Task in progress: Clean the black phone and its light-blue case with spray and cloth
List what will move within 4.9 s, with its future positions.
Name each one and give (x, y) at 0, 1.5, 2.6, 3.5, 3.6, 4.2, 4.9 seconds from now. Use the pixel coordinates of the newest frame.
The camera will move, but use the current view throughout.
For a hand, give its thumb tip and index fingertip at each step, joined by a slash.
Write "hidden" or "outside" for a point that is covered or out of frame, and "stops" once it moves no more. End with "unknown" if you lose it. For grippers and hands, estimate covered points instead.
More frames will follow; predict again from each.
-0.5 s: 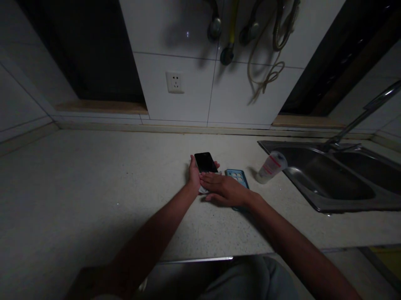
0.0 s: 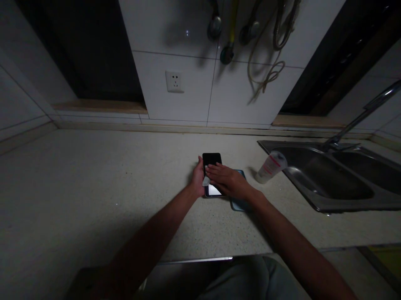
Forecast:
smartphone with black screen and white back: (213, 174) (209, 172) (219, 182) (211, 186) (213, 183) (214, 176) (213, 171)
small white wiping cloth: (207, 178) (212, 171) (218, 160) hidden hidden (209, 168) (208, 172)
left hand: (202, 157)/(222, 164) (199, 155)/(215, 159) (210, 164)/(222, 164) (213, 163)/(223, 169) (211, 160)/(226, 168) (204, 160)/(224, 161) (200, 156)/(224, 159)
right hand: (212, 183)/(202, 175) (216, 176)/(209, 172) (221, 165)/(217, 155) (215, 171)/(215, 161) (218, 168)/(219, 158) (211, 184)/(204, 168) (209, 186)/(203, 170)

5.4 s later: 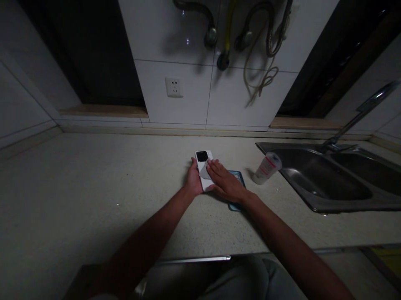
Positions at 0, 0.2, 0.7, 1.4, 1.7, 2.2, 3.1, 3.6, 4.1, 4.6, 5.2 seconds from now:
smartphone with black screen and white back: (206, 171) (202, 169) (211, 172) (204, 169) (209, 172) (218, 185) (216, 183) (207, 174) (203, 166) (216, 177) (219, 185)
small white wiping cloth: (206, 171) (199, 184) (203, 175) (202, 175) (202, 185) (247, 152) (222, 155) (209, 160) (205, 177) (219, 157) (216, 163)
left hand: (195, 157)/(215, 157) (190, 157)/(208, 155) (202, 160)/(221, 163) (193, 157)/(213, 157) (200, 159)/(220, 162) (213, 165)/(232, 174) (207, 162)/(227, 176) (199, 159)/(215, 163) (195, 157)/(214, 160) (204, 159)/(224, 162) (204, 161)/(229, 166)
right hand: (207, 190)/(205, 166) (203, 199)/(195, 178) (200, 196)/(200, 167) (203, 191)/(201, 169) (205, 190)/(196, 185) (251, 152)/(247, 146) (227, 161)/(222, 154) (214, 175)/(207, 164) (213, 185)/(203, 177) (221, 164)/(217, 156) (216, 176)/(205, 171)

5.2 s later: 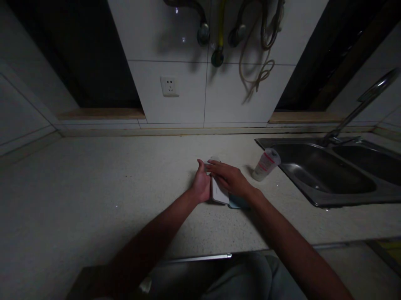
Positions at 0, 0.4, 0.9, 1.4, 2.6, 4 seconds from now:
smartphone with black screen and white back: (217, 183) (207, 170) (200, 165) (203, 170) (204, 169) (210, 163)
small white wiping cloth: (213, 162) (205, 175) (208, 169) (204, 167) (206, 167) hidden
left hand: (202, 160)/(227, 164) (195, 157)/(211, 161) (190, 158)/(204, 154) (199, 160)/(210, 157) (198, 161)/(205, 156) (192, 155)/(203, 152)
right hand: (214, 174)/(203, 170) (212, 190)/(201, 188) (214, 185)/(204, 183) (213, 179)/(205, 178) (215, 175)/(210, 175) unknown

